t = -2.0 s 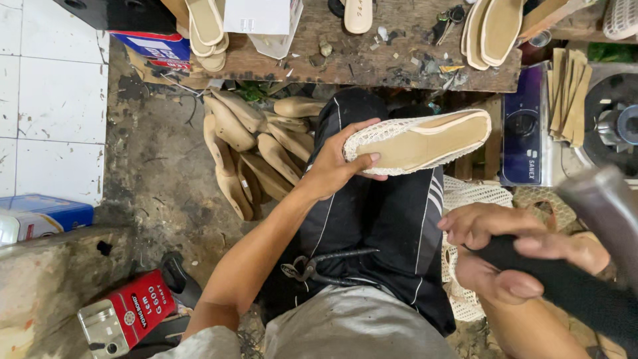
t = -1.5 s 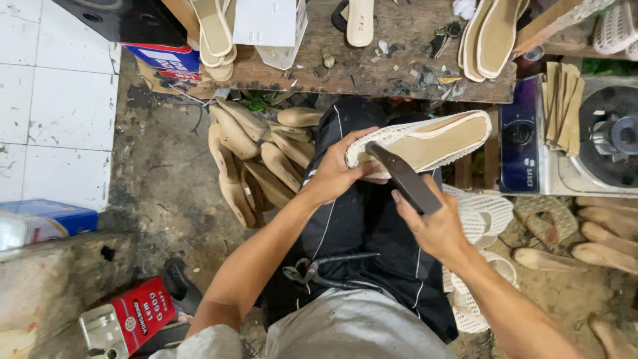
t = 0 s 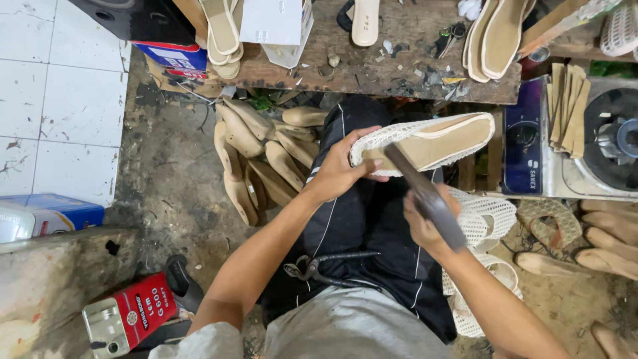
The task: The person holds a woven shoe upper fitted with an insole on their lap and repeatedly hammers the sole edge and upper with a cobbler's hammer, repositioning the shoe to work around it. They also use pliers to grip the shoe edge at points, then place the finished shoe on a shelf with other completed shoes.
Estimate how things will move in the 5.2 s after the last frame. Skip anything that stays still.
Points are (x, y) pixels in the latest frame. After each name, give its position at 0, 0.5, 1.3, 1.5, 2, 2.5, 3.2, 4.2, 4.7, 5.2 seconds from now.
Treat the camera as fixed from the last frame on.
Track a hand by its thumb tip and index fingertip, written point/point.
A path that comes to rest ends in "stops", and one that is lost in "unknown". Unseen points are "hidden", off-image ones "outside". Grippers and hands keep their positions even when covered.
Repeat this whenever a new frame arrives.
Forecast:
white woven shoe on a wooden last: (424, 146) (391, 183) (384, 199) (379, 202) (375, 205) (378, 213) (391, 168) (432, 174) (394, 198) (391, 198)
black-handled cobbler's hammer: (429, 202) (492, 216) (596, 227) (475, 177) (437, 166) (419, 43) (439, 71) stops
left hand: (380, 161)/(384, 129) (404, 151)/(417, 124) (391, 117)/(419, 153) (382, 117)/(412, 142) (372, 117)/(411, 138) (387, 195)/(387, 178) (364, 124)/(370, 96) (372, 192)/(372, 169) (399, 188)/(415, 134) (400, 180)/(413, 138)
right hand: (396, 198)/(409, 191) (438, 214)/(440, 211) (480, 234)/(485, 211) (433, 200)/(438, 194) (410, 200)/(417, 183) (418, 75)/(433, 61) (427, 205)/(399, 187) (430, 205)/(476, 156) (403, 176)/(417, 143) (402, 171)/(418, 141)

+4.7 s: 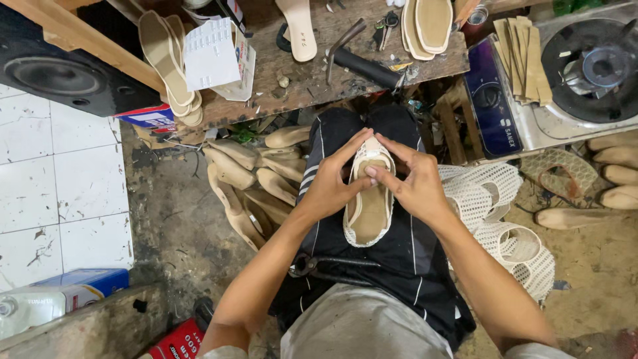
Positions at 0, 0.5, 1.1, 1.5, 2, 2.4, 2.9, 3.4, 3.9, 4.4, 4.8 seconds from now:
white woven shoe on a wooden last: (370, 194) (368, 195) (369, 197) (370, 196) (369, 194) (369, 197) (371, 192) (355, 173) (325, 103) (360, 101) (347, 99)
dark metal pliers: (329, 268) (329, 268) (329, 268) (329, 268) (329, 268) (329, 268) (329, 268) (329, 268) (333, 254) (390, 162) (375, 142)
left hand: (373, 184)/(371, 129) (373, 175)/(372, 132) (381, 177)/(376, 130) (381, 176)/(376, 130) (380, 175)/(373, 128) (377, 178)/(374, 132) (378, 180)/(377, 128) (367, 193)/(340, 132) (337, 118)/(311, 52) (358, 124)/(365, 76) (354, 124)/(352, 75)
right hand: (371, 171)/(377, 135) (369, 166)/(376, 133) (388, 161)/(382, 144) (396, 161)/(385, 148) (382, 145)/(382, 133) (371, 165)/(374, 136) (376, 171)/(387, 133) (377, 204)/(405, 169) (333, 270)/(345, 259) (387, 184)/(383, 151) (365, 148)/(380, 132)

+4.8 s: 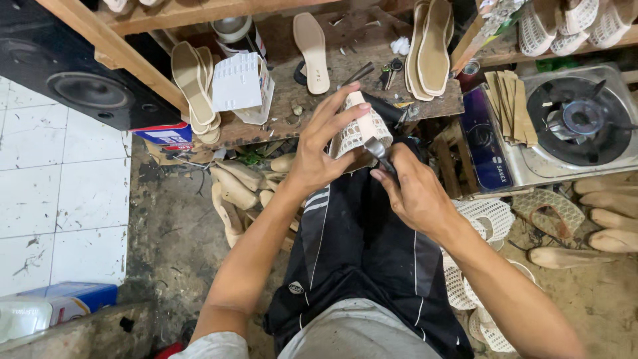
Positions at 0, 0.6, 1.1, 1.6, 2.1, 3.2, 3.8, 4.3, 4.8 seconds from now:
white woven shoe on a wooden last: (359, 127) (375, 176) (375, 173) (378, 179) (375, 178) (379, 170) (375, 166) (374, 166) (368, 166)
dark metal pliers: (385, 163) (387, 227) (402, 221) (412, 220) (374, 221) (382, 206) (397, 199) (397, 194) (398, 191)
left hand: (363, 149)/(366, 106) (341, 195)/(337, 173) (354, 190)/(364, 168) (343, 205)/(352, 177) (348, 212)/(357, 189) (363, 192)/(372, 161) (371, 185)/(385, 151) (377, 181)/(391, 149) (384, 174)/(392, 147)
right hand: (372, 170)/(387, 157) (383, 231)/(374, 228) (401, 216)/(389, 212) (397, 232)/(395, 224) (365, 238)/(373, 236) (388, 225)/(391, 214) (401, 220)/(406, 209) (404, 211)/(411, 205) (397, 206)/(407, 201)

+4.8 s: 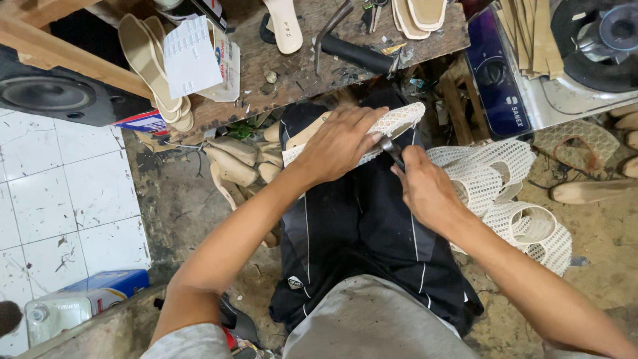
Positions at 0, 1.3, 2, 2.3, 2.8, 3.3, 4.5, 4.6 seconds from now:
white woven shoe on a wooden last: (357, 133) (354, 135) (360, 126) (361, 122) (354, 121) (351, 122) (333, 154) (315, 166)
black-handled cobbler's hammer: (353, 54) (383, 39) (395, 139) (382, 145) (362, 144) (386, 168) (358, 37) (358, 37)
dark metal pliers: (395, 155) (388, 258) stops
left hand: (376, 140)/(382, 107) (347, 145)/(349, 115) (355, 135)/(352, 113) (347, 134)/(334, 114) (313, 138)/(305, 112) (312, 138)/(304, 111) (324, 191)/(279, 151) (332, 201)/(275, 150)
right hand: (395, 172)/(406, 165) (391, 76)/(393, 48) (390, 150)/(397, 148) (368, 160)/(374, 159) (353, 162)/(359, 151) (354, 163)/(358, 158) (416, 47)/(416, 37) (436, 121)/(434, 125)

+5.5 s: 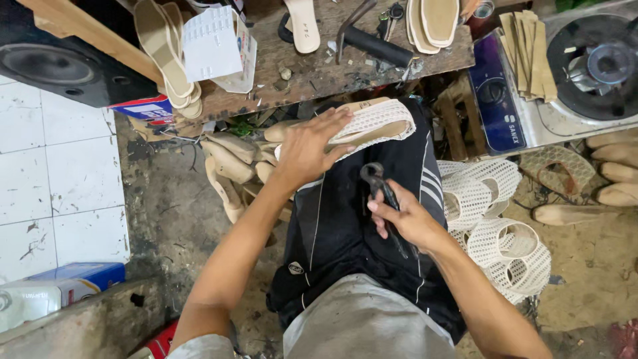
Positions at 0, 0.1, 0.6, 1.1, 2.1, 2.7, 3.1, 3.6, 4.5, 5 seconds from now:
white woven shoe on a wooden last: (354, 128) (349, 130) (345, 129) (347, 129) (347, 127) (352, 124) (371, 131) (362, 129) stops
dark metal pliers: (387, 202) (377, 173) (365, 159) (364, 157) (381, 143) (391, 159) (372, 196) (350, 172) stops
left hand: (348, 145)/(348, 117) (346, 145)/(347, 119) (340, 151)/(345, 124) (347, 149)/(349, 116) (362, 129)/(362, 100) (383, 123)/(382, 89) (334, 172)/(348, 131) (329, 169)/(343, 127) (328, 159)/(340, 127) (334, 155)/(343, 124)
right hand: (371, 205)/(376, 204) (369, 188)/(371, 183) (361, 178)/(367, 170) (362, 175)/(372, 171) (394, 173)/(394, 156) (388, 180)/(395, 174) (362, 195)/(353, 192) (352, 189)/(358, 180) (361, 195)/(358, 184) (366, 196)/(362, 181)

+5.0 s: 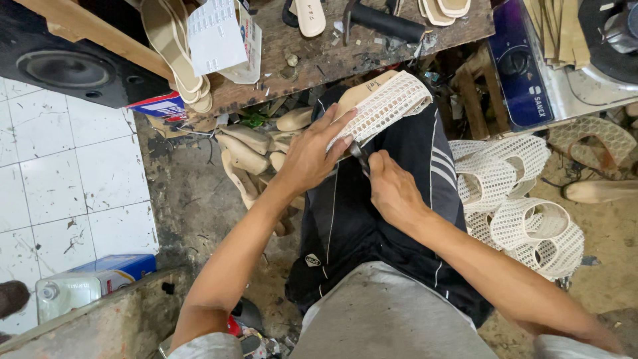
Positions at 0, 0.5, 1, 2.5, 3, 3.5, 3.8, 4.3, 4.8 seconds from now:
white woven shoe on a wooden last: (377, 112) (377, 110) (374, 113) (360, 114) (379, 116) (394, 124) (394, 125) (389, 126) (388, 127)
black-handled cobbler's hammer: (383, 23) (383, 23) (383, 23) (383, 23) (373, 20) outside outside (452, 139) (501, 158)
dark metal pliers: (361, 160) (365, 150) (379, 138) (391, 168) (396, 244) stops
left hand: (345, 141)/(353, 108) (349, 135)/(356, 102) (359, 132)/(365, 97) (386, 106)/(390, 73) (352, 160)/(347, 100) (360, 153)/(364, 116) (359, 156)/(362, 120) (355, 155)/(355, 119) (357, 158)/(357, 121)
right hand: (381, 181)/(375, 166) (388, 173)/(383, 159) (390, 162)/(394, 152) (402, 191)/(399, 173) (383, 28)/outside outside outside (444, 155)/(453, 149) (452, 159)/(458, 151)

